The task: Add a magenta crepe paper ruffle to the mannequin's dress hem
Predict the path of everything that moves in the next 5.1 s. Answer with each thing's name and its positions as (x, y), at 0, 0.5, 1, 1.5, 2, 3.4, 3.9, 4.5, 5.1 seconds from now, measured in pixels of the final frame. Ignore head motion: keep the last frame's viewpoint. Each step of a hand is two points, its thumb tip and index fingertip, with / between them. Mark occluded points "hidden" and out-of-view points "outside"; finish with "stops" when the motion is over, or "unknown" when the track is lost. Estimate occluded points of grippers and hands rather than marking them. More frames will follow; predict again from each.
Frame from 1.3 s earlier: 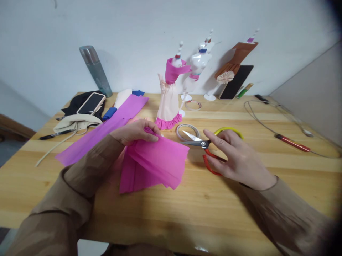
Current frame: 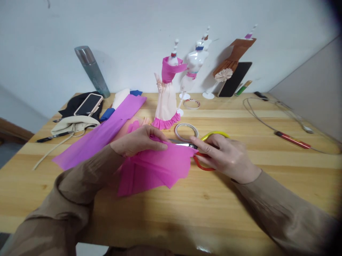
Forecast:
magenta crepe paper sheet: (154, 166) (155, 166) (155, 165) (158, 165) (157, 164) (160, 167) (160, 162) (161, 165) (163, 165)
left hand: (169, 149)/(170, 144) (169, 149)/(168, 143) (168, 140)/(169, 130) (169, 143)/(171, 132) (170, 142)/(172, 132) (171, 146)/(175, 135) (166, 136)/(166, 130) (170, 143)/(168, 142) (173, 144)/(171, 144)
right hand: (198, 149)/(188, 139) (199, 148)/(189, 140) (199, 147)/(193, 138) (203, 147)/(195, 136) (204, 148)/(196, 137) (199, 153)/(195, 140) (201, 146)/(199, 137) (198, 149)/(195, 138) (195, 151)/(195, 137)

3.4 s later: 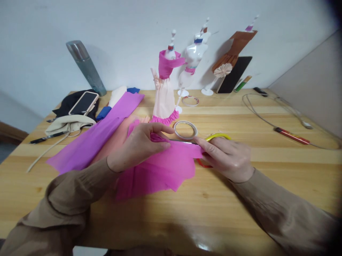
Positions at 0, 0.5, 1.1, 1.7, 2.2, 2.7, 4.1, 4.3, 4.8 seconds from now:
magenta crepe paper sheet: (158, 167) (158, 162) (159, 165) (161, 165) (161, 165) (161, 165) (161, 157) stops
scissors with red and yellow handles: (200, 145) (203, 142) (201, 144) (200, 143) (200, 143) (202, 144) (205, 139) stops
left hand: (169, 145)/(173, 134) (164, 135)/(163, 128) (168, 142)/(165, 141) (170, 143)/(169, 143) (169, 142)/(168, 143) (167, 144)/(166, 147) (159, 129)/(159, 121) (157, 126)/(155, 122) (155, 127)/(152, 126)
right hand: (198, 151)/(194, 138) (200, 144)/(198, 135) (197, 147)/(194, 136) (194, 150)/(193, 135) (196, 148)/(195, 137) (195, 149)/(195, 136) (202, 140)/(199, 131) stops

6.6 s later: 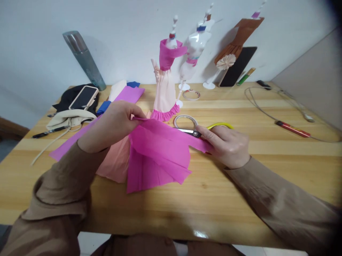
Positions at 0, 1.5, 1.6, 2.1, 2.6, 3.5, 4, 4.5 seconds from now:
magenta crepe paper sheet: (159, 152) (167, 159) (167, 159) (166, 160) (167, 162) (166, 163) (169, 162) (169, 162)
scissors with red and yellow handles: (202, 135) (206, 134) (207, 134) (206, 135) (205, 136) (206, 138) stops
left hand: (143, 120)/(147, 123) (166, 129)/(154, 129) (165, 128)/(153, 127) (167, 131)/(165, 129) (166, 134)/(165, 131) (167, 136)/(166, 135) (168, 135)/(168, 133) (170, 136)/(168, 135)
right hand: (201, 136)/(196, 128) (207, 134)/(202, 127) (207, 134)/(203, 126) (203, 138)/(200, 126) (203, 140)/(198, 127) (205, 140)/(201, 124) (206, 142)/(202, 125) (206, 145)/(203, 125)

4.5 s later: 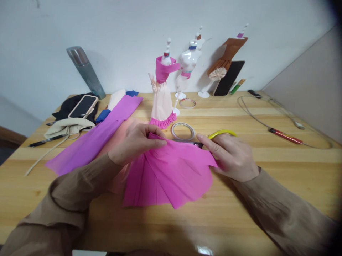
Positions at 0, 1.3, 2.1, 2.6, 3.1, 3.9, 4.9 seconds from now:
magenta crepe paper sheet: (167, 171) (167, 171) (166, 167) (165, 165) (161, 164) (150, 170) (151, 172)
scissors with red and yellow handles: (204, 147) (206, 147) (203, 139) (201, 132) (205, 132) hidden (213, 155)
left hand: (166, 145)/(165, 143) (165, 141)/(163, 141) (162, 136)/(159, 137) (161, 131)/(158, 130) (157, 130)/(155, 128) (151, 139)/(154, 145) (154, 140)/(158, 147)
right hand: (202, 153)/(198, 135) (205, 146)/(199, 136) (199, 146)/(193, 130) (196, 138)/(188, 124) (205, 133)/(194, 124) unknown

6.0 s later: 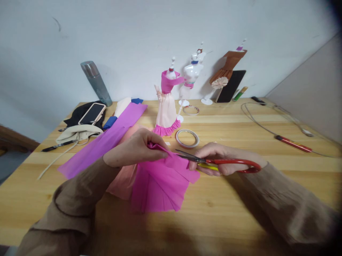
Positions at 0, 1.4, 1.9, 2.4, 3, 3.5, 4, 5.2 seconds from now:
magenta crepe paper sheet: (161, 178) (164, 177) (162, 170) (163, 171) (160, 172) (160, 173) stops
scissors with red and yellow handles: (206, 162) (201, 161) (200, 156) (199, 155) (195, 157) (197, 158) stops
left hand: (167, 157)/(167, 160) (164, 154)/(172, 149) (158, 136)/(148, 134) (159, 130)/(154, 142) (164, 137)/(161, 142) (172, 143)/(169, 144) (172, 146)/(172, 143) (170, 148)/(169, 149)
right hand: (218, 175)/(190, 170) (214, 169)/(190, 172) (210, 160)/(190, 165) (208, 158)/(190, 164) (211, 162)/(186, 165) (213, 159)/(190, 167) (212, 156)/(195, 170) (206, 161)/(190, 172)

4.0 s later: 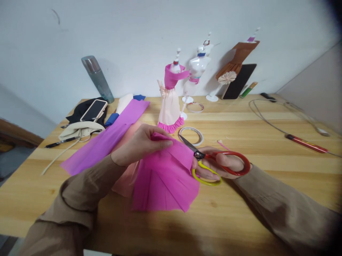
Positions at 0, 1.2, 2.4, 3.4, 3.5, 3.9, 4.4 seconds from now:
left hand: (176, 144)/(176, 141) (174, 146)/(173, 147) (175, 142)/(174, 146) (178, 148)/(179, 150) (177, 148)/(179, 150) (177, 141)/(174, 147) (168, 127)/(159, 144)
right hand: (220, 156)/(200, 169) (213, 161)/(195, 171) (216, 159)/(194, 170) (213, 162)/(192, 170) (213, 163)/(193, 170) (209, 164)/(191, 169) (208, 164)/(191, 169)

